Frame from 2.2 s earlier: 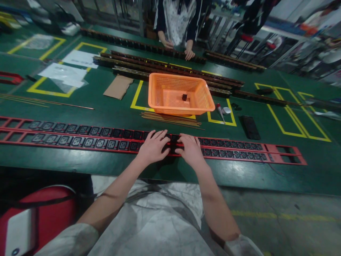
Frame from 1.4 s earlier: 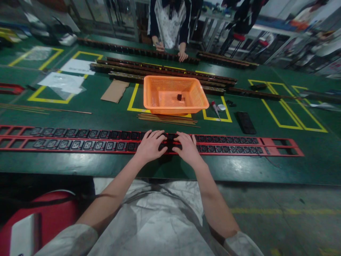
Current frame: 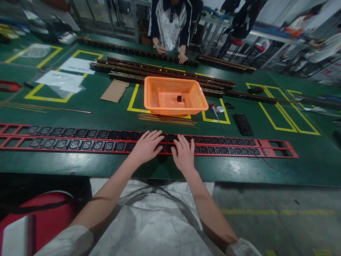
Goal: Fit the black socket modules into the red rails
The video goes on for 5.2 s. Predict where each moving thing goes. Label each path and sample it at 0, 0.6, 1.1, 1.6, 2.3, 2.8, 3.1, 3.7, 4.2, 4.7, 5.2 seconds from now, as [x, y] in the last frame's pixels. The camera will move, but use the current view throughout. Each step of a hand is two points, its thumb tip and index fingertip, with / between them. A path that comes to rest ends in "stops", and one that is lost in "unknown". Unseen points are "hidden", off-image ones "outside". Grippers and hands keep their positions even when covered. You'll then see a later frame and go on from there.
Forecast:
left hand: [160, 146]/[164, 138] [154, 147]/[157, 137] [154, 147]/[156, 137] [155, 147]/[158, 137] [155, 148]/[158, 138] [155, 148]/[158, 137] [155, 148]/[158, 137] [155, 148]/[158, 139] [155, 148]/[157, 140] [151, 148]/[156, 139] [146, 147]/[149, 137]

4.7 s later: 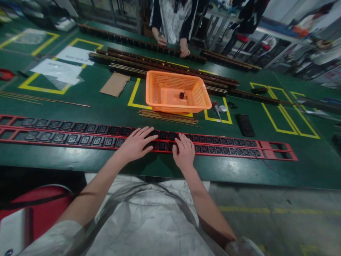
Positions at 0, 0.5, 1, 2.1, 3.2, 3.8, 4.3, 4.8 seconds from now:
left hand: [152, 146]/[157, 137] [146, 145]/[150, 135] [147, 144]/[150, 134] [147, 144]/[150, 137] stops

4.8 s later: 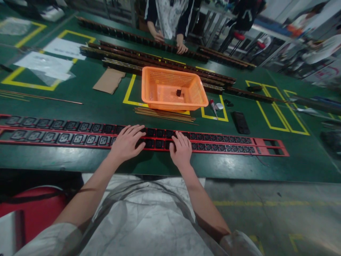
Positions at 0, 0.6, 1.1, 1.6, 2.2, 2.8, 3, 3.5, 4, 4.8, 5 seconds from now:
left hand: [144, 142]/[146, 135] [144, 141]/[147, 135] [144, 141]/[147, 135] [131, 141]/[137, 130] [132, 141]/[138, 130] [132, 140]/[138, 130] [133, 141]/[138, 130] [133, 141]/[139, 130] [133, 141]/[138, 131] [132, 142]/[137, 135] [132, 141]/[137, 135]

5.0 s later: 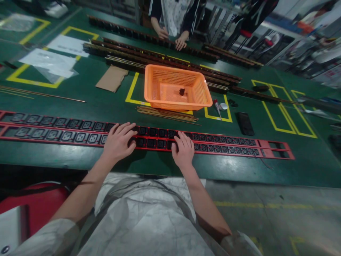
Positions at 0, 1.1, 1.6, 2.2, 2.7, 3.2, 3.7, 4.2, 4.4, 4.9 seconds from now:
long red rail with black sockets: [144, 132] [144, 132] [155, 133] [169, 136] stops
long red rail with black sockets: [142, 143] [142, 143] [152, 144] [166, 147] stops
left hand: [134, 141]/[139, 134] [126, 146]/[123, 124] [136, 147]/[135, 125] [150, 145]/[149, 129] [149, 144]/[152, 131] [149, 143]/[152, 131] [149, 144]/[153, 136] [149, 144]/[154, 137] [149, 144]/[154, 137] [142, 143]/[146, 134]

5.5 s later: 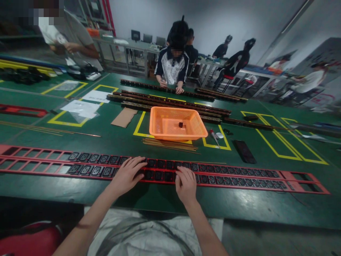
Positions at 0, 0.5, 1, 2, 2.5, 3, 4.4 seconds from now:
left hand: [141, 173]/[147, 165] [142, 173]/[147, 165] [141, 174]/[147, 167] [135, 173]/[140, 164] stops

